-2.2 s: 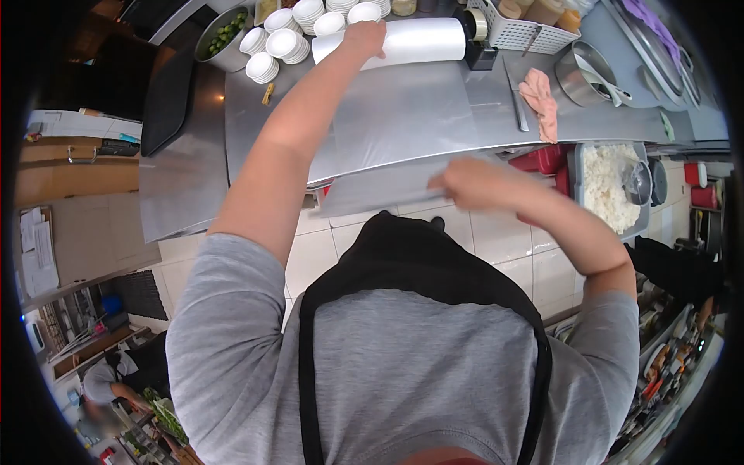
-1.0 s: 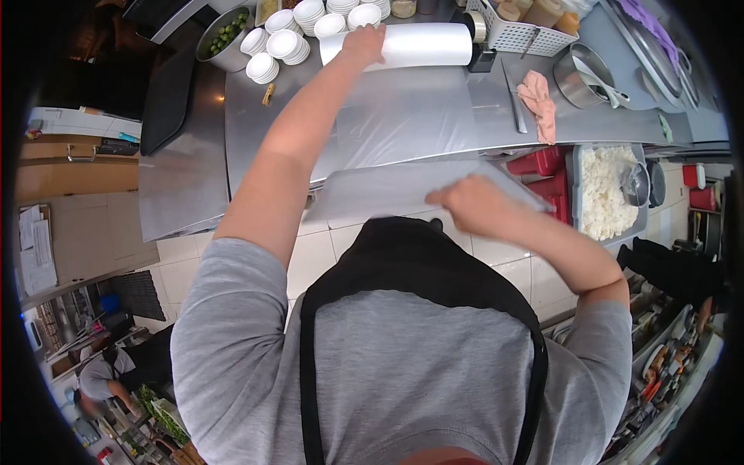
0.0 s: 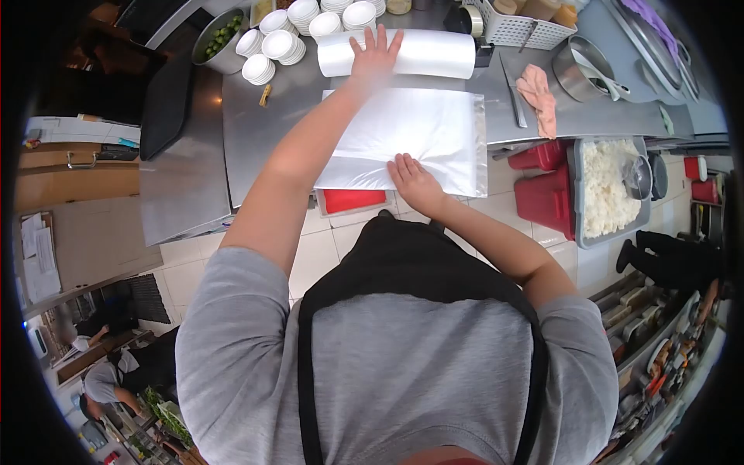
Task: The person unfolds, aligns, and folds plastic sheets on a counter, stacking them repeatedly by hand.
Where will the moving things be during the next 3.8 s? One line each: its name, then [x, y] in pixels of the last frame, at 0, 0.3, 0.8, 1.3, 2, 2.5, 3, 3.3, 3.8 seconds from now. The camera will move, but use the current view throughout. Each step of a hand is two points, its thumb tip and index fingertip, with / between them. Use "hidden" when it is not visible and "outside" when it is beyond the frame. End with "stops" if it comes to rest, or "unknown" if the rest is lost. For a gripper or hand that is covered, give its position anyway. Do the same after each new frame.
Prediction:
folded stack of translucent plastic sheets: [401, 141] [415, 182] [403, 136] [409, 139] [409, 137] [415, 134] [420, 207] [405, 135] [410, 137]
left hand: [390, 65]/[399, 26] [388, 60]/[377, 16] [373, 58]/[369, 36] [404, 60]/[412, 27] [384, 55]/[373, 26] [396, 52]/[408, 26] [387, 50]/[374, 29] [381, 50]/[372, 31] [396, 57]/[400, 22]
right hand: [403, 180]/[392, 160] [439, 221]/[422, 204] [415, 97]/[403, 82] [412, 181]/[401, 156] [418, 111]/[407, 90] [432, 165]/[420, 143] [468, 224]/[449, 216] [416, 104]/[405, 85] [424, 178]/[410, 150]

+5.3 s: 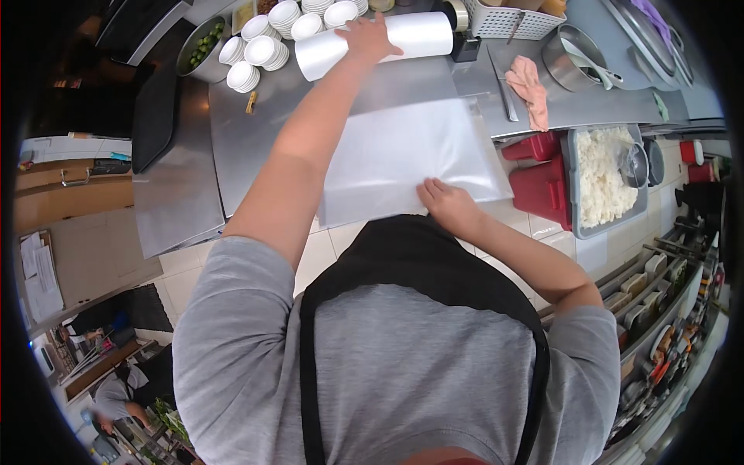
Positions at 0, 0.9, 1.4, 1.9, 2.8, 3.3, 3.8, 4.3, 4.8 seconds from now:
white roll of plastic sheeting: [373, 41] [366, 42] [368, 39] [371, 41] [363, 39] [365, 44] [364, 42] [361, 44] [358, 43]
folded stack of translucent plastic sheets: [407, 160] [391, 131] [408, 201] [394, 142] [410, 192] [391, 136] [405, 175] [387, 132] [389, 132]
left hand: [395, 48]/[376, 9] [379, 55]/[379, 26] [368, 54]/[355, 16] [367, 50]/[359, 31] [369, 53]/[360, 17] [371, 53]/[373, 26] [376, 53]/[364, 14] [358, 58]/[359, 25] [374, 45]/[378, 24]
right hand: [433, 200]/[429, 188] [401, 156]/[386, 129] [454, 228]/[435, 211] [399, 104]/[392, 88] [450, 200]/[433, 191] [399, 158]/[386, 119] [443, 211]/[424, 189] [411, 98]/[393, 85] [412, 162]/[393, 142]

